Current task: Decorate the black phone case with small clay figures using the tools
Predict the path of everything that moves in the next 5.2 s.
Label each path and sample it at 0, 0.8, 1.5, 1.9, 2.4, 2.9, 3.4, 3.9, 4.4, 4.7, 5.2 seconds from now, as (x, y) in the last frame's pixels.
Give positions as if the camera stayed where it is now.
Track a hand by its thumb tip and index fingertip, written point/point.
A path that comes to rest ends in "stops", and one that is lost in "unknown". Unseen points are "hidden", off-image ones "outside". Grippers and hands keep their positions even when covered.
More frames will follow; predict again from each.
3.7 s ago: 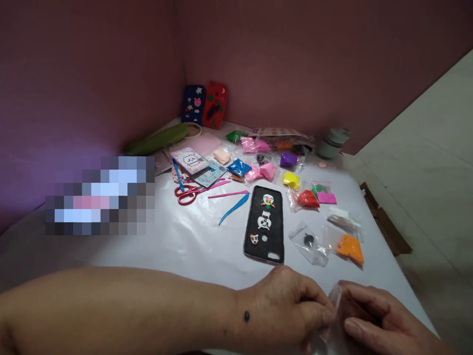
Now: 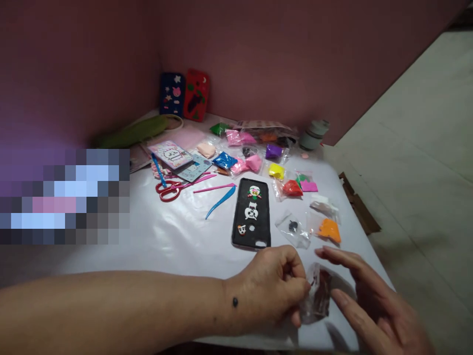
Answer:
clear bag of brown clay: (318, 293) (324, 314) (321, 308) (329, 287) (320, 277) (321, 281) stops
left hand: (307, 289)/(304, 284) (304, 289)/(306, 297) (306, 292)/(308, 297) (307, 270)/(304, 273) (318, 275)/(312, 287) (322, 284)/(318, 299) (318, 281)/(324, 294) (324, 304)/(323, 310) (317, 277)/(317, 299) (318, 272)/(318, 292) (271, 185)/(263, 198)
right hand: (328, 286)/(318, 253) (315, 279)/(309, 260) (315, 280)/(310, 260) (325, 261)/(318, 246) (322, 291)/(312, 273) (336, 275)/(331, 284) (342, 233)/(337, 235) (309, 190)/(311, 193) (300, 198)/(301, 200) (301, 204)/(300, 201) (307, 223)/(303, 222)

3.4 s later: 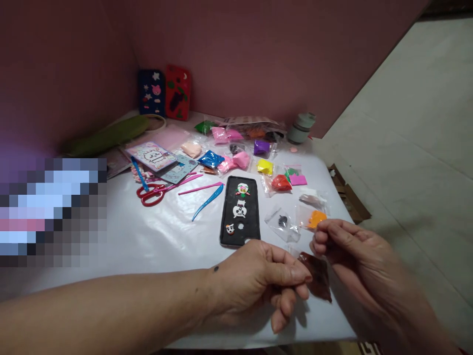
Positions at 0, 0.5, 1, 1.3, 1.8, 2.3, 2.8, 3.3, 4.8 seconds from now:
left hand: (304, 276)/(309, 288) (310, 298)/(308, 305) (303, 272)/(302, 294) (303, 266)/(303, 288) (250, 183)/(242, 197) (247, 198)/(234, 214) (253, 214)/(246, 227) (254, 215)/(245, 230) (256, 222)/(254, 249)
right hand: (326, 225)/(322, 228) (292, 184)/(295, 188) (285, 194)/(286, 195) (286, 199)/(286, 196) (291, 218)/(288, 217) (290, 249)/(275, 246) (283, 244)/(273, 232) (285, 238)/(274, 242) (264, 240)/(251, 233)

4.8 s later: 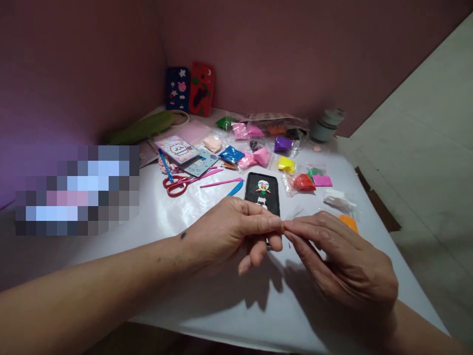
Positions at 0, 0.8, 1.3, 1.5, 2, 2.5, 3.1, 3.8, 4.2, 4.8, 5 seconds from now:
tiny brown clay piece: (283, 228) (282, 234) (282, 218) hidden hidden hidden hidden hidden hidden hidden hidden
left hand: (284, 220)/(284, 247) (288, 232)/(274, 243) (283, 215)/(281, 231) (285, 218)/(279, 228) (287, 218)/(274, 227) (283, 217)/(275, 224) (275, 208)/(277, 220) (273, 203)/(271, 223) (275, 206)/(273, 222) (268, 202)/(276, 212) (267, 204)/(277, 212)
right hand: (292, 239)/(280, 230) (291, 244)/(280, 234) (294, 218)/(289, 220) (296, 213)/(288, 218) (293, 215)/(296, 225) (296, 218)/(302, 221) (295, 218)/(296, 218) (300, 211)/(293, 216) (301, 211)/(294, 216) stops

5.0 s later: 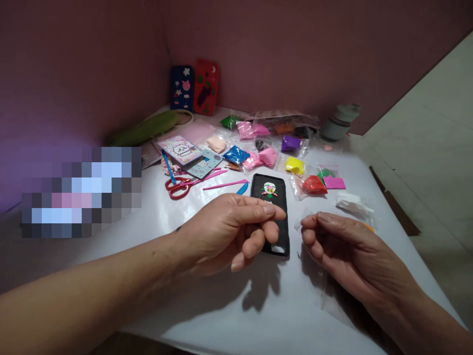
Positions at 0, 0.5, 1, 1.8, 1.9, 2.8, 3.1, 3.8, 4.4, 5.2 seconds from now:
left hand: (274, 211)/(286, 221) (278, 207)/(271, 226) (271, 208)/(283, 220) (281, 208)/(270, 229) (281, 208)/(270, 228) (248, 244)/(236, 251) (233, 231)/(226, 243) (226, 228)/(222, 237) (227, 232)/(212, 237) (221, 229)/(231, 223)
right hand: (317, 217)/(308, 223) (316, 216)/(308, 223) (315, 219)/(306, 222) (311, 217)/(303, 222) (312, 218)/(304, 222) (308, 221)/(300, 225) (306, 224)/(298, 227) (302, 225)/(298, 224) (304, 226)/(297, 226) (299, 220)/(295, 226)

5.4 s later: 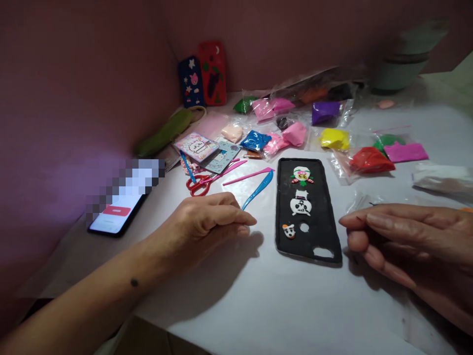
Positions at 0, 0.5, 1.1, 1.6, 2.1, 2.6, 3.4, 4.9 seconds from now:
left hand: (246, 228)/(256, 227) (247, 223)/(251, 235) (244, 208)/(242, 218) (241, 205)/(239, 214) (240, 205)/(238, 214) (239, 206)/(236, 214) (239, 200)/(235, 214) (233, 201)/(234, 213)
right hand: (356, 220)/(347, 224) (360, 219)/(350, 222) (372, 215)/(366, 239) (362, 220)/(350, 230) (361, 234)/(375, 249) (364, 221)/(352, 227) (370, 243)/(354, 245) (269, 250)/(272, 260)

